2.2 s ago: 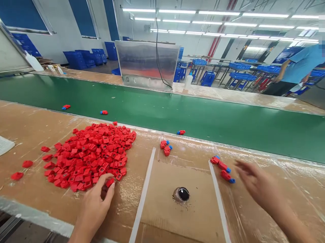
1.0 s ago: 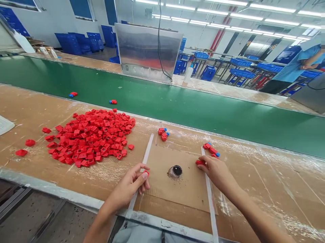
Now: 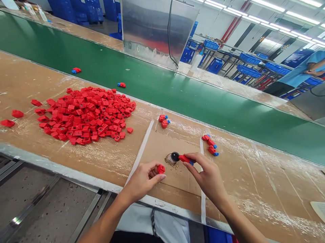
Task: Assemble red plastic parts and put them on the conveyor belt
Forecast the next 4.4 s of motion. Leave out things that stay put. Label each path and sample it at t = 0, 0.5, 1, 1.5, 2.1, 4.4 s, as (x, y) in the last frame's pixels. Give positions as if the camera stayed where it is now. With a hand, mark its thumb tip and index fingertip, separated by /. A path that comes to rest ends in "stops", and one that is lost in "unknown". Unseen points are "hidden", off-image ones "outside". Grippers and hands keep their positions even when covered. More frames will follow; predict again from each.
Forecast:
red plastic block: (161, 169) (161, 170) (161, 170) (164, 173) (163, 176) hidden
red part with blue tip: (185, 159) (183, 159) (181, 159) (179, 156) (166, 175) hidden
red plastic block: (129, 130) (129, 130) (129, 130) (129, 130) (129, 130) (129, 148)
red part with blue tip: (122, 85) (122, 85) (122, 85) (122, 85) (122, 85) (158, 100)
left hand: (165, 175)/(164, 175) (166, 177)/(164, 176) (166, 176)/(164, 176) (169, 181)/(169, 177) (167, 185)/(171, 178) (128, 149)/(131, 144)
right hand: (185, 162)/(184, 158) (184, 162)/(183, 158) (184, 162)/(181, 158) (184, 160)/(183, 155) (171, 179)/(169, 175) (154, 100)/(157, 100)

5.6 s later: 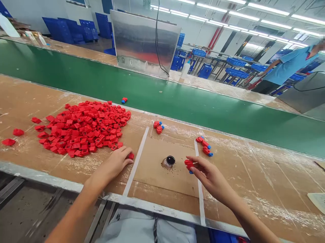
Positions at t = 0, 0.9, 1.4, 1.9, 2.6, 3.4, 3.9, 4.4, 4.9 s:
red plastic block: (131, 156) (158, 169) (159, 171) (162, 177) (160, 182) hidden hidden hidden hidden
red part with blue tip: (189, 165) (179, 162) (176, 162) (174, 169) (165, 182) hidden hidden hidden hidden
red part with blue tip: (124, 100) (124, 100) (124, 100) (124, 100) (124, 100) (124, 100) (124, 100) (124, 100) (161, 104)
left hand: (131, 158)/(131, 159) (164, 176)/(164, 170) (165, 178)/(164, 176) (167, 184)/(168, 180) (165, 189)/(169, 187) (158, 193)/(162, 172) (112, 148)/(114, 144) (115, 154)/(114, 159) (112, 159)/(117, 162)
right hand: (192, 167)/(186, 159) (179, 165)/(175, 161) (179, 165)/(173, 163) (177, 172)/(173, 167) (170, 185)/(164, 185) unknown

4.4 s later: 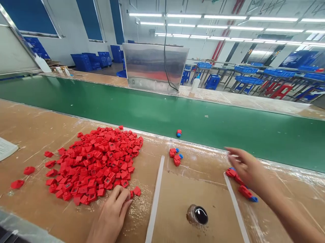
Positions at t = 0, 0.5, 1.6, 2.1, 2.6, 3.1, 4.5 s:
red plastic block: hidden hidden (195, 235) outside stops
red part with blue tip: (179, 133) (189, 138) (234, 239) (224, 237) (221, 240) (221, 239) outside
left hand: (130, 197)/(129, 203) (126, 204)/(132, 208) outside/(198, 237) outside outside outside outside
right hand: (211, 147)/(209, 142) (187, 141)/(185, 138) (228, 230)/(222, 218) (220, 226)/(213, 215) (218, 227)/(211, 217) (218, 226)/(211, 219) outside

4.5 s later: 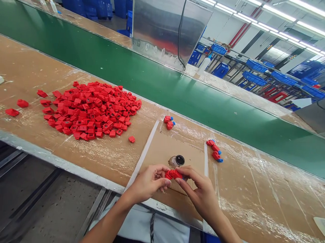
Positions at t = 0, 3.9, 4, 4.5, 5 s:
red plastic block: (132, 140) (167, 172) (166, 174) (168, 179) (169, 180)
red part with blue tip: (217, 157) (201, 166) (198, 166) (191, 163) (189, 162)
left hand: (173, 181)/(174, 177) (171, 177)/(163, 173) (171, 178)/(165, 176) (172, 186)/(169, 182) (173, 186)/(168, 182)
right hand: (178, 178)/(176, 172) (204, 169)/(200, 163) (202, 170)/(198, 162) (192, 166)/(190, 161) (190, 165)/(188, 161)

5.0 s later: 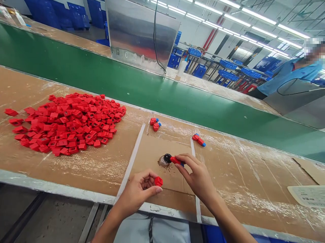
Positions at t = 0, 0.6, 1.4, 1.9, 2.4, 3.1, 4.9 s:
red part with blue tip: (177, 161) (176, 161) (175, 160) (176, 156) (167, 176) (163, 184) hidden
left hand: (163, 187)/(159, 184) (164, 187)/(160, 184) (164, 189)/(160, 185) (163, 189)/(160, 181) (162, 187)/(161, 181) (162, 189)/(164, 187) (97, 146)/(96, 149)
right hand: (177, 163)/(175, 159) (177, 163)/(173, 160) (177, 163)/(173, 159) (178, 158)/(173, 154) (171, 182)/(168, 174) (167, 187)/(162, 187) unknown

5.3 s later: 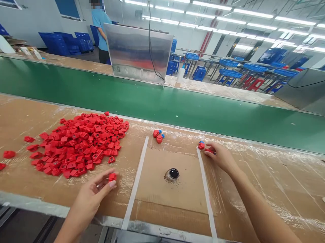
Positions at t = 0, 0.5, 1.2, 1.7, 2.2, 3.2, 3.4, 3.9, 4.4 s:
red plastic block: (112, 178) (169, 187) (168, 196) (169, 196) (169, 195) (168, 196) (167, 196) (168, 198) (167, 200)
red part with blue tip: (210, 151) (207, 179) (184, 177) (182, 178) (180, 178) (182, 175) (178, 189) (174, 198) (172, 201)
left hand: (117, 180)/(115, 170) (173, 192)/(171, 188) (174, 202)/(172, 200) (174, 203)/(172, 201) (173, 201)/(172, 200) (172, 203)/(172, 198) (170, 203)/(172, 197) (171, 204)/(175, 197) (170, 206)/(176, 203)
right hand: (205, 151)/(204, 147) (208, 182)/(201, 171) (185, 180)/(182, 174) (184, 181)/(180, 176) (184, 180)/(179, 176) (185, 179)/(183, 171) (183, 193)/(179, 184) (178, 201)/(174, 193) (177, 206)/(170, 202)

